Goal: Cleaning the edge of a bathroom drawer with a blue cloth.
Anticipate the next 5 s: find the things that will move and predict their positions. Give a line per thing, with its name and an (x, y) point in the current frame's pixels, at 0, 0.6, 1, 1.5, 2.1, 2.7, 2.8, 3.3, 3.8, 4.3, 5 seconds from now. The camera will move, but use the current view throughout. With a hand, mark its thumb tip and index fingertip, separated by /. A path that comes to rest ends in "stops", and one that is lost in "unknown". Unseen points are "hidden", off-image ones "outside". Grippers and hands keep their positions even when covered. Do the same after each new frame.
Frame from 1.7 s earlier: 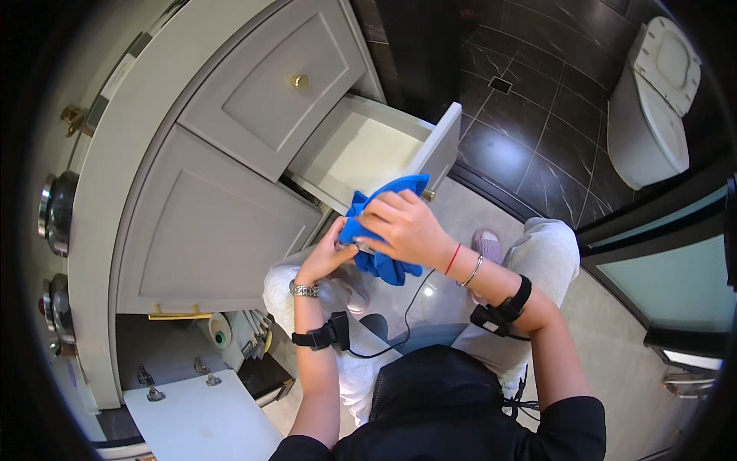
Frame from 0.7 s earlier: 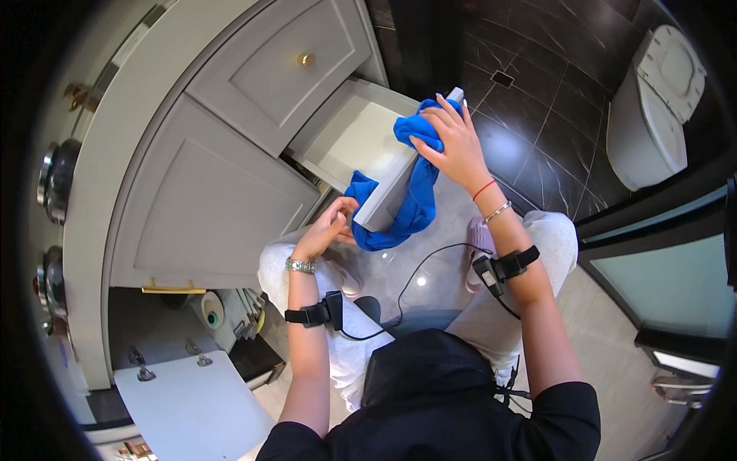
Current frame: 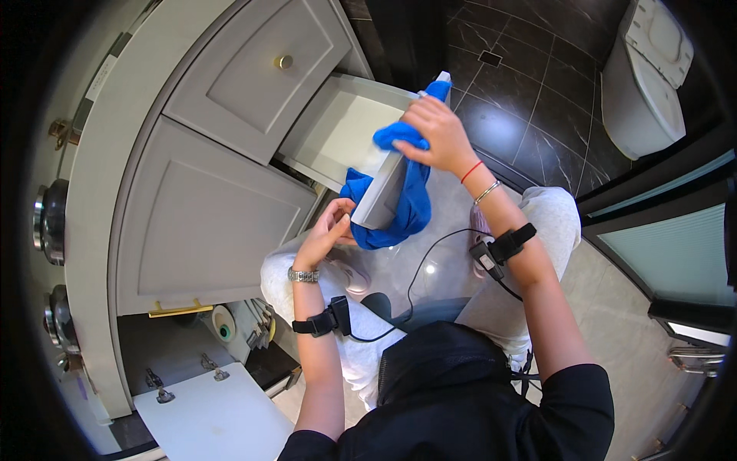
blue cloth: (411, 202) (395, 212) (389, 214) (409, 207) (374, 214) (373, 219) (374, 219) (363, 226) (402, 198) (368, 219) (362, 215)
left hand: (349, 213)/(354, 204) (345, 218)/(347, 202) (345, 221)/(347, 206) (357, 224)/(351, 203) (360, 249)/(351, 198) (360, 235)/(352, 195) (362, 226)/(359, 197) (362, 222)/(362, 200) (362, 220)/(360, 206) (369, 221)/(361, 201) (365, 226)/(358, 197)
right hand: (396, 142)/(408, 121) (374, 195)/(379, 164) (363, 193)/(372, 172) (389, 156)/(404, 132) (345, 262)/(342, 231) (376, 236)/(354, 201) (382, 229)/(368, 185) (363, 236)/(349, 202) (405, 138)/(407, 117) (362, 219)/(360, 194) (359, 236)/(345, 211)

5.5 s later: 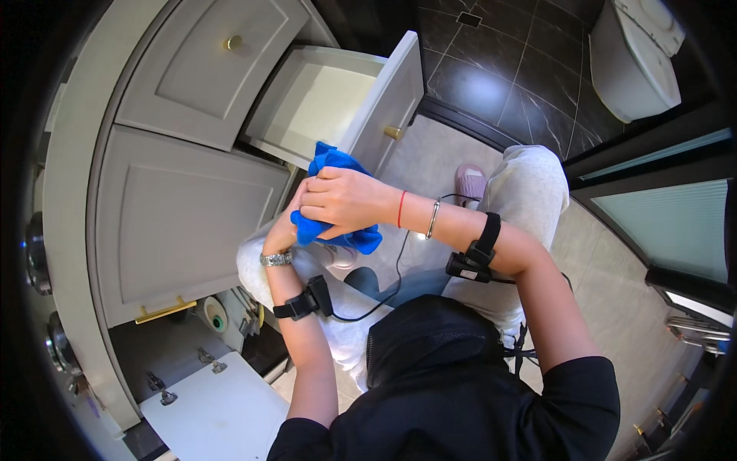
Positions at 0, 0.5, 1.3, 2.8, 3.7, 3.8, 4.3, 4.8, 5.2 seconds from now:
blue cloth: (334, 207) (335, 203) (333, 204) (384, 176) (385, 157) (382, 171) (389, 150) (387, 162) (387, 152)
left hand: (330, 215)/(324, 178) (340, 206)/(327, 171) (325, 197)/(328, 179) (323, 189)/(329, 184) (315, 198)/(322, 187) (314, 200)/(321, 185) (318, 197)/(324, 182) stops
right hand: (318, 231)/(309, 211) (328, 218)/(316, 201) (319, 216)/(325, 194) (362, 97)/(372, 76) (362, 82)/(381, 75) (343, 129)/(356, 109) (380, 51)/(395, 40) (359, 98)/(371, 82) (373, 55)/(387, 48)

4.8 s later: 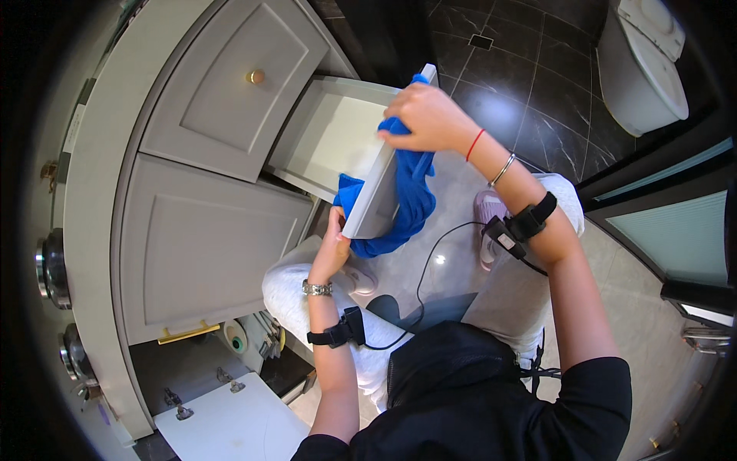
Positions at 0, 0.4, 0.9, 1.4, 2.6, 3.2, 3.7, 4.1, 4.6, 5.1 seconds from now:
blue cloth: (411, 196) (412, 185) (402, 211) (394, 215) (398, 217) (366, 217) (411, 196) (367, 228) (377, 234) (371, 237)
left hand: (345, 230)/(348, 214) (344, 226)/(349, 211) (344, 229)/(347, 213) (346, 231)/(348, 215) (346, 228)/(351, 211) (361, 228)/(352, 209) (357, 220)/(357, 209) (342, 210)/(358, 209) (337, 201)/(354, 186) (355, 200)/(360, 186)
right hand: (384, 134)/(395, 116) (396, 89)/(408, 81) (373, 175)/(382, 151) (363, 188)/(373, 166) (379, 184)/(378, 152) (347, 244)/(349, 221) (392, 153)/(398, 132) (345, 220)/(352, 212) (358, 224)/(366, 202) (347, 225)/(355, 211)

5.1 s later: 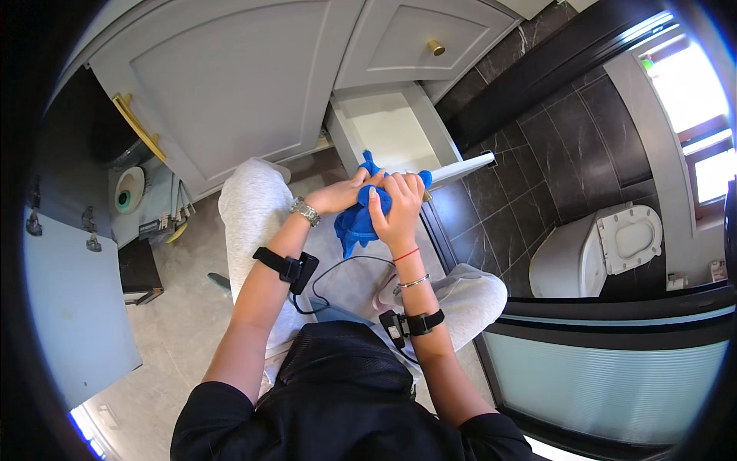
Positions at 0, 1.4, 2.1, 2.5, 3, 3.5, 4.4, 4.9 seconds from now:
blue cloth: (363, 213) (361, 219) (421, 223) (371, 204) (368, 205) (381, 245) (404, 186) (371, 193)
left hand: (381, 179)/(372, 171) (369, 218)/(363, 181) (379, 222)/(367, 184) (371, 189)/(361, 176) (347, 216)/(343, 206) (345, 185)/(335, 185) (365, 175)/(353, 151) (360, 185)/(366, 169)
right hand: (370, 189)/(381, 186) (363, 188)/(374, 193) (520, 166)/(516, 178) (370, 154)/(385, 152) (388, 203)/(390, 175) (473, 241)/(470, 233) (445, 143)/(447, 138) (374, 180)/(383, 165)

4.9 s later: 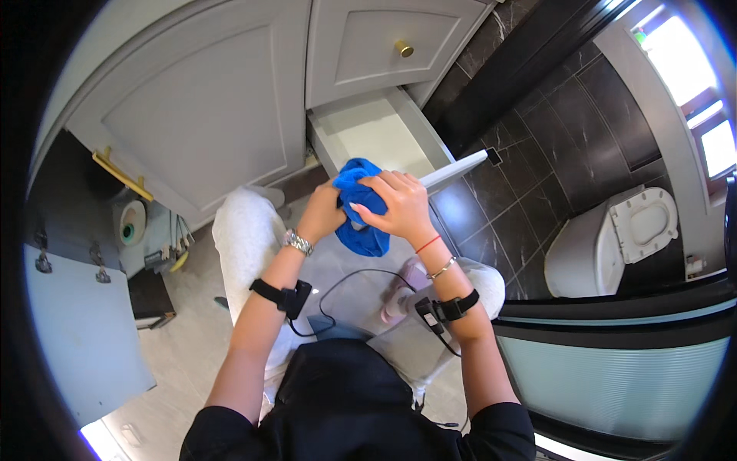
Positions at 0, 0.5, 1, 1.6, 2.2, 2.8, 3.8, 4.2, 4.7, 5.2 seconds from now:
blue cloth: (360, 207) (386, 211) (369, 211) (369, 211) (412, 209) (394, 209) (406, 209) (384, 216) (398, 210) (384, 213)
left hand: (352, 199)/(356, 182) (360, 204)/(357, 180) (354, 204)/(352, 178) (348, 196)/(347, 189) (349, 213)/(356, 194) (367, 207)/(366, 179) (379, 205)/(371, 194) (373, 204)/(360, 196) (375, 205)/(369, 191) (371, 210)/(365, 194)
right hand: (360, 195)/(368, 178) (409, 174)/(421, 161) (375, 194)/(388, 179) (366, 203)/(381, 193) (467, 150)/(472, 146) (443, 146)/(444, 150) (454, 147)/(459, 151) (392, 175)/(401, 177) (439, 153)/(444, 155) (394, 174)/(402, 174)

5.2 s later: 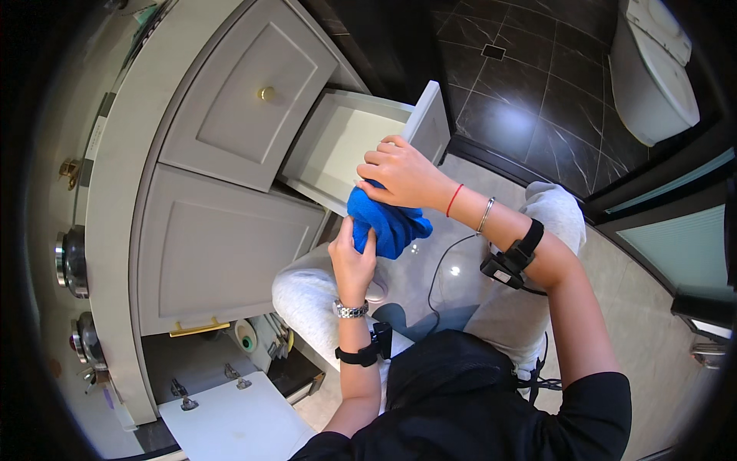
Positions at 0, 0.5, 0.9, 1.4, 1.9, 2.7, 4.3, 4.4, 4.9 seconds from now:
blue cloth: (386, 219) (387, 222) (387, 221) (387, 214) (389, 211) (386, 220) (382, 225) (383, 223) (396, 207)
right hand: (363, 184)/(373, 175) (362, 183)/(372, 174) (372, 172)/(381, 157) (371, 150)/(395, 149) (383, 124)/(396, 124) (369, 160)/(388, 154) (371, 184)/(381, 176) (367, 194)/(377, 185) (393, 121)/(404, 114)

